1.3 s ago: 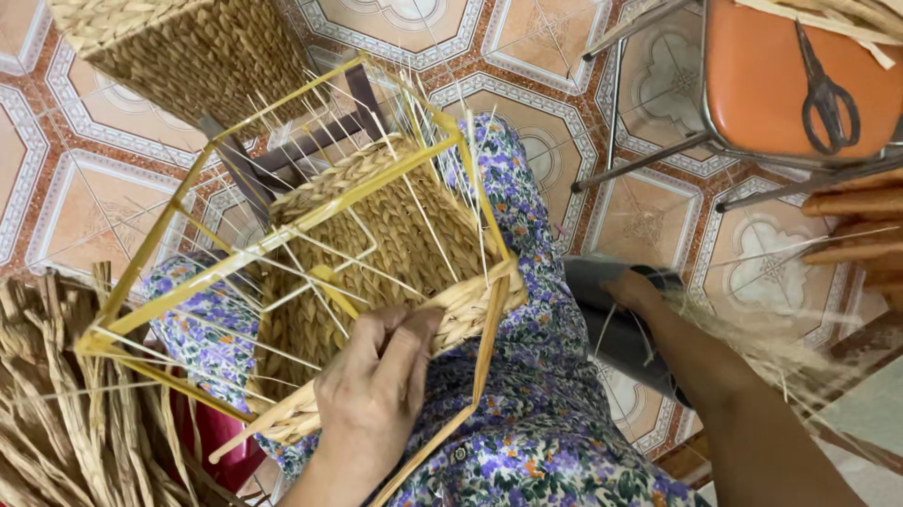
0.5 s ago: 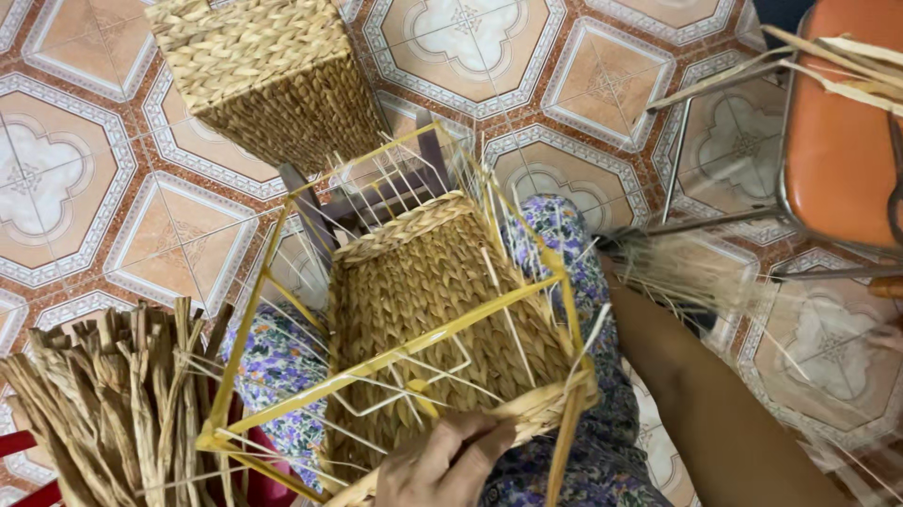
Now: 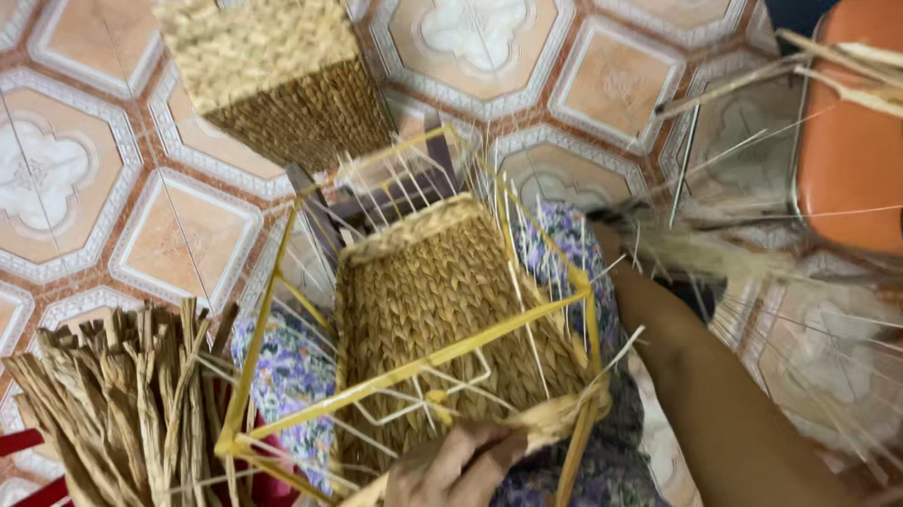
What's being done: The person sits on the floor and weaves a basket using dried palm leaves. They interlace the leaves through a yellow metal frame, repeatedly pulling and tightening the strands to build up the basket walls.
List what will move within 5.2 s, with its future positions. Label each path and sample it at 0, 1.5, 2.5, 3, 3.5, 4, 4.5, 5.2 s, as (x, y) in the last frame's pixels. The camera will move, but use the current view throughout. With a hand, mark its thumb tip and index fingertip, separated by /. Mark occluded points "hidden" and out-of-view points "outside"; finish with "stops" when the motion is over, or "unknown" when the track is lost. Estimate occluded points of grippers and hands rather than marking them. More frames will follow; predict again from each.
woven basket with yellow metal frame: (420, 338) (429, 375) (442, 390) (452, 413) (446, 380) (443, 414) (446, 390) (449, 387)
gray pipe holder with thin sticks: (663, 275) (625, 158) stops
long dried leaf strand: (576, 451) outside hidden hidden (483, 421) (451, 404) outside (566, 277)
left hand: (509, 468)/(517, 447) (510, 462)/(515, 448) (565, 466)/(580, 406) outside/(534, 493) (575, 397)/(572, 379) outside/(496, 478) (582, 446)/(541, 434) (567, 426)/(551, 405)
right hand: (564, 254)/(577, 255) (654, 147)/(639, 137) (604, 361)/(605, 361) (580, 416)/(576, 398) (598, 373)/(591, 362) (570, 387)/(555, 382) (597, 392)/(588, 369) (575, 375)/(564, 369)

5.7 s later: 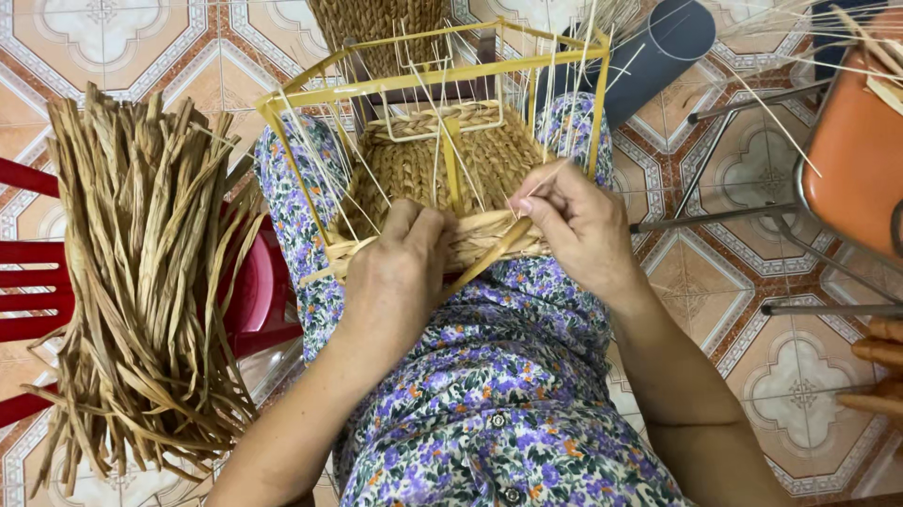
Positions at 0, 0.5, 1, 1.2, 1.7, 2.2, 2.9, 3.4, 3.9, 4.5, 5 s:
long dried leaf strand: (487, 261) (505, 238) (448, 195) (426, 178) (369, 134) (566, 102) (555, 99) (444, 303) (467, 236) (438, 129) (456, 174)
pale dried leaf strand: (332, 270) (325, 271) (319, 271) (320, 269) (315, 269) hidden hidden (283, 299) (256, 307) (269, 390) (283, 359)
left hand: (458, 235)/(452, 222) (513, 253)/(488, 224) (494, 235)/(481, 227) (489, 238)/(476, 225) (488, 239)/(462, 229) (492, 204)/(470, 215) (504, 222)/(488, 219) (430, 239)/(420, 224) (438, 257)/(440, 230) (450, 225)/(442, 189) (432, 223)/(428, 212)
right hand: (524, 199)/(525, 199) (519, 208)/(520, 192) (524, 191)/(528, 179) (526, 209)/(520, 188) (505, 207)/(509, 200) (525, 198)/(517, 190) (515, 192)/(507, 185) (498, 192)/(497, 187) (474, 234)/(469, 219) (484, 207)/(489, 194) (468, 223)/(471, 213)

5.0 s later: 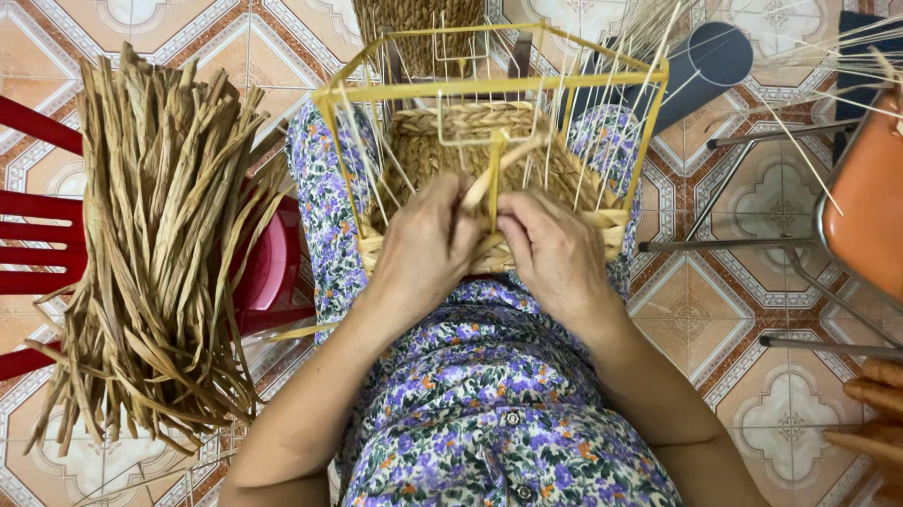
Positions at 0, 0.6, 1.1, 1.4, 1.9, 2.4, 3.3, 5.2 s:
woven basket with yellow metal frame: (494, 152) (493, 148) (499, 151) (499, 152) (511, 152) (505, 153) (510, 152) (510, 179)
long dried leaf strand: (497, 166) (403, 242) (399, 240) (414, 259) (439, 289) (470, 257) hidden (418, 267)
pale dried leaf strand: (303, 332) (426, 300) (455, 232) (473, 189) (506, 113) (318, 255) (306, 269) (397, 330)
left hand: (466, 213)/(463, 201) (362, 248)/(374, 245) (437, 279)/(476, 208) (413, 253)/(400, 222) (479, 205)/(473, 212) (457, 285)/(447, 214) (448, 216)/(434, 220) outside
right hand: (500, 217)/(504, 207) (566, 213)/(564, 204) (537, 229)/(528, 205) (477, 241)/(474, 212) (511, 218)/(504, 201) (490, 210)/(484, 193) (488, 213)/(488, 209) (559, 254)/(562, 195)

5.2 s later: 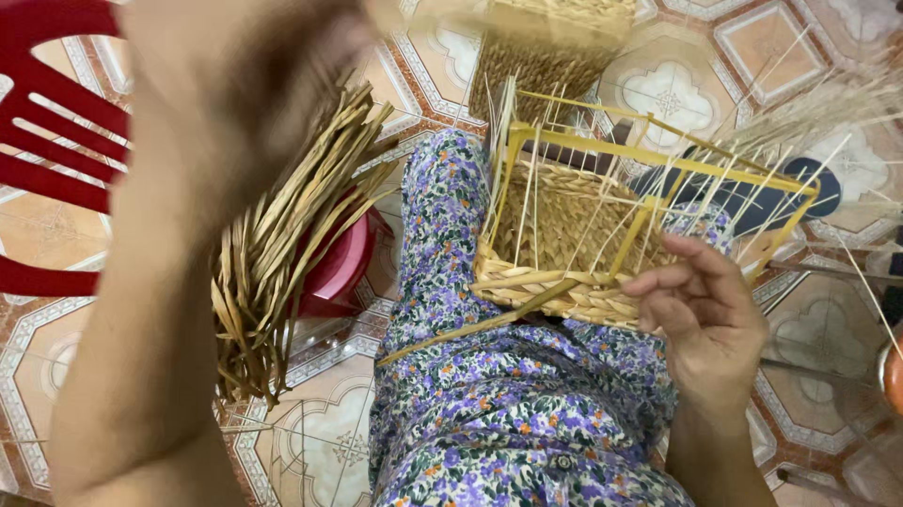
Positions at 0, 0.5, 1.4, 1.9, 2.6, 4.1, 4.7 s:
woven basket with yellow metal frame: (628, 218) (633, 199) (632, 195) (636, 198) (632, 192) (630, 201) (624, 197)
long dried leaf strand: (515, 275) hidden hidden hidden (475, 163) (614, 148) (415, 216)
pale dried leaf strand: (480, 327) (500, 319) (536, 305) hidden hidden hidden hidden
wide dried leaf strand: (473, 21) (548, 295) (419, 290) (404, 318) hidden hidden (492, 291)
left hand: (345, 19)/(336, 0) (553, 317)/(568, 255) (551, 267)/(548, 250) (513, 299)/(543, 248) (524, 242)/(521, 232) (537, 249)/(525, 244) (487, 256)/(475, 236)
right hand: (660, 296)/(673, 245) (570, 295)/(565, 279) (569, 301)/(578, 292) (565, 239)/(574, 238) (545, 246)/(544, 235) (560, 242)/(566, 234) (539, 244)/(542, 245)

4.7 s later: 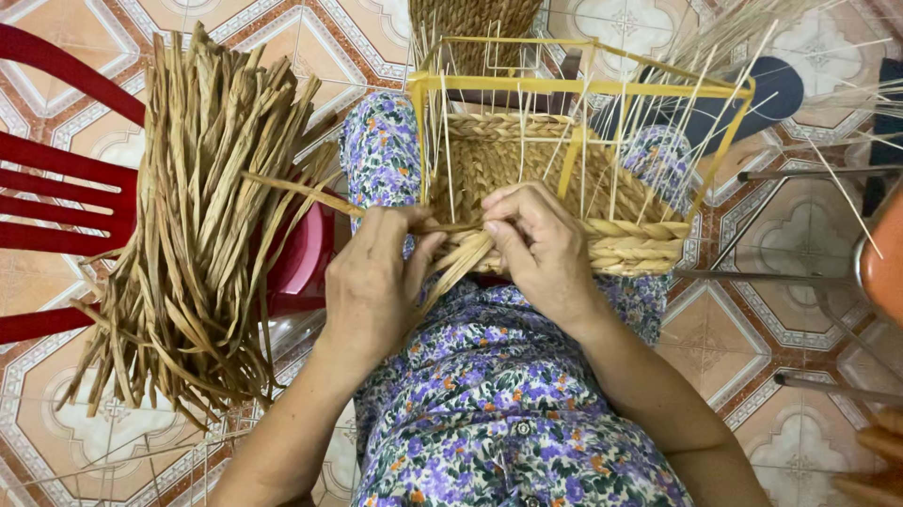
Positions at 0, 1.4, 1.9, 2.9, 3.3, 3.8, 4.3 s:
long dried leaf strand: (353, 208) (418, 226) (296, 240) hidden hidden (430, 199) (380, 232)
wide dried leaf strand: (449, 275) hidden (385, 190) (302, 293) (385, 254) (381, 284) (372, 301)
left hand: (437, 240)/(420, 221) (443, 283)/(422, 250) (436, 202)/(452, 212) (432, 287)/(433, 218) (375, 228)/(367, 209) (412, 227)/(418, 195) (340, 226)/(330, 222)
right hand: (491, 219)/(495, 221) (466, 231)/(471, 223) (486, 217)/(488, 201) (476, 216)/(478, 198) (432, 239)/(433, 217) (445, 214)/(453, 206) (454, 210)/(439, 188)

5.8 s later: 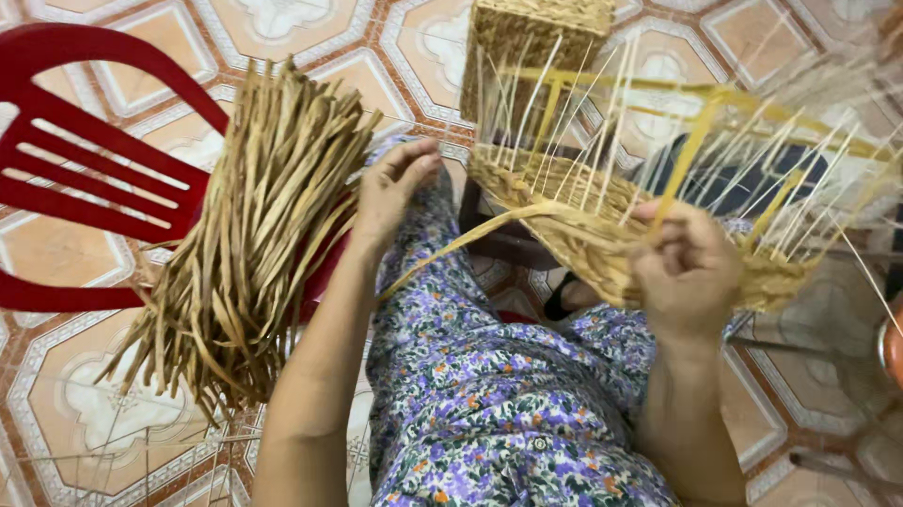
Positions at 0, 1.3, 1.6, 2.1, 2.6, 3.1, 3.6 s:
woven basket with yellow metal frame: (670, 197) (564, 199) (545, 205) stops
wide dried leaf strand: (459, 242) (543, 348) (545, 345) (619, 313) (524, 118) (505, 174) (518, 166)
left hand: (432, 163)/(434, 143) (447, 201)/(428, 163) (623, 269)/(635, 266) (716, 264)/(699, 258) (631, 264)/(646, 239) (640, 280)/(648, 272) (663, 266)/(665, 246)
right hand: (645, 244)/(647, 213) (701, 275)/(702, 254) (687, 283)/(689, 270) (710, 271)/(707, 255) (685, 275)/(682, 263) (745, 263)/(740, 267) (686, 261)/(690, 256)

